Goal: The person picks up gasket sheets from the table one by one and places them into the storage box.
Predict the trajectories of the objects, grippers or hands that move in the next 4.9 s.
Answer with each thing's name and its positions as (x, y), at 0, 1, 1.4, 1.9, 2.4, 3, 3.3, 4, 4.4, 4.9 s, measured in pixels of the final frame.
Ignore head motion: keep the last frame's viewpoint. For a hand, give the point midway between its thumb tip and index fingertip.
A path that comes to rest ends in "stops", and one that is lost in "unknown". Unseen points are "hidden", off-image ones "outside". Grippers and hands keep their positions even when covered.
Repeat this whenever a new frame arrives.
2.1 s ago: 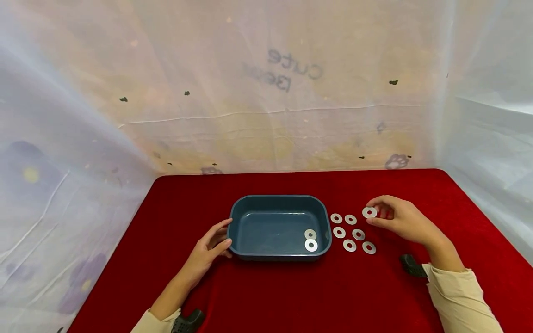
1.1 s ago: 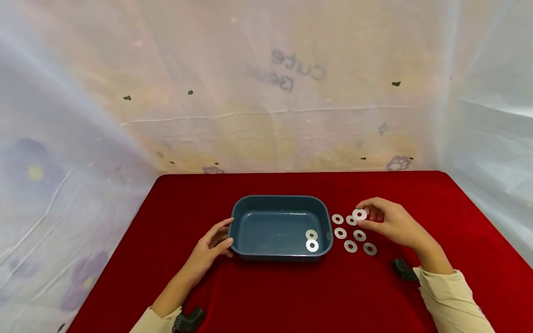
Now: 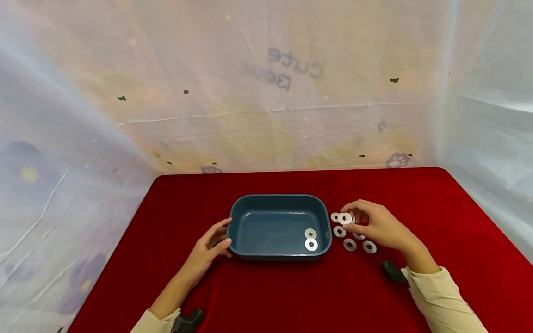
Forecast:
silver metal washer: (345, 218) (335, 223) (332, 224) (329, 225) (325, 221) (294, 231) stops
right hand: (342, 222) (331, 228) (328, 229) (324, 229) (323, 222) (332, 221) (345, 229) (362, 248) (369, 252) (368, 251)

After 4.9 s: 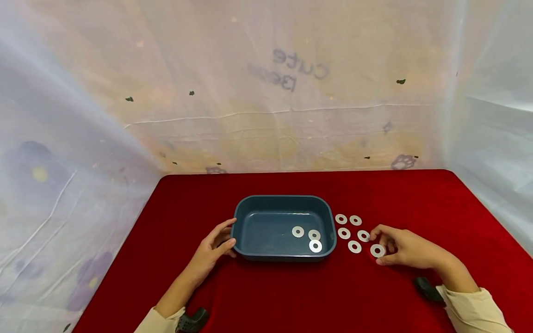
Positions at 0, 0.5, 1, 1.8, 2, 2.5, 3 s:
silver metal washer: (378, 251) (378, 251) (378, 251) (377, 245) (377, 244) (375, 238) (367, 224)
right hand: (372, 253) (375, 255) (374, 255) (373, 249) (373, 248) (370, 242) (361, 229)

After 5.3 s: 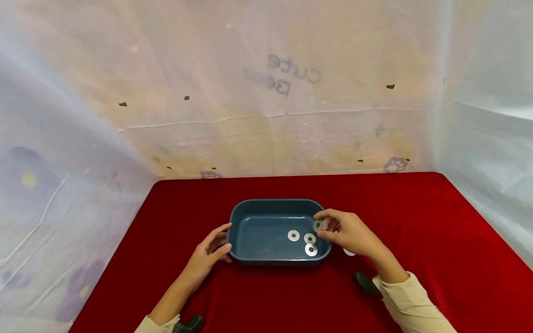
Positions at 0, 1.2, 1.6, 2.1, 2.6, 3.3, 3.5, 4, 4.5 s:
silver metal washer: (318, 226) (306, 226) stops
silver metal washer: hidden (359, 238) (359, 238) (361, 238) (362, 238) (362, 236) (362, 235) (360, 233) (358, 226)
right hand: (314, 229) (346, 226) (354, 240) (358, 242) (355, 241) (357, 240) (356, 239) (355, 236) (354, 231)

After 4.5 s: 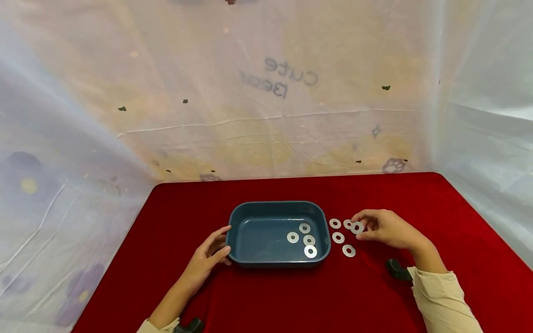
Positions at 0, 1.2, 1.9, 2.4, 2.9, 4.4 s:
silver metal washer: (356, 228) (353, 217) (340, 219) (333, 219) (332, 219) (325, 220)
right hand: (353, 232) (347, 221) (334, 222) (327, 223) (326, 223) (321, 224)

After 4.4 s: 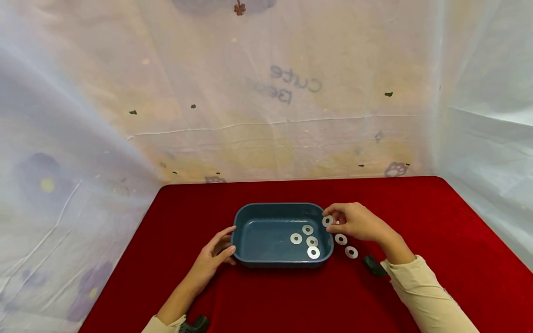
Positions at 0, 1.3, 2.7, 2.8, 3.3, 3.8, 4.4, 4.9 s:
silver metal washer: (327, 221) (309, 228) stops
right hand: (324, 225) (330, 227) (350, 229) stops

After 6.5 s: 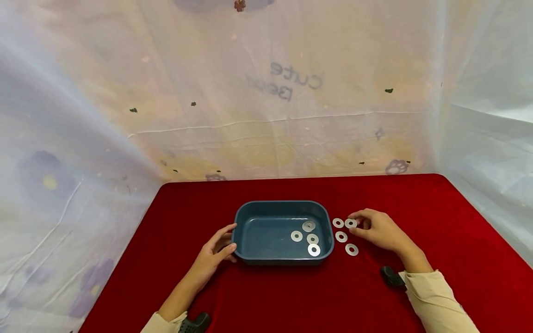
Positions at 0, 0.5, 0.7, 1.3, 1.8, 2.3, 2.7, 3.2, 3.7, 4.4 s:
silver metal washer: (351, 223) (351, 221) (352, 220) (350, 217) (336, 223) (330, 225) (322, 236) stops
right hand: (348, 227) (348, 224) (349, 223) (347, 220) (333, 227) (326, 228) (323, 229) (325, 227) (340, 230) (348, 249)

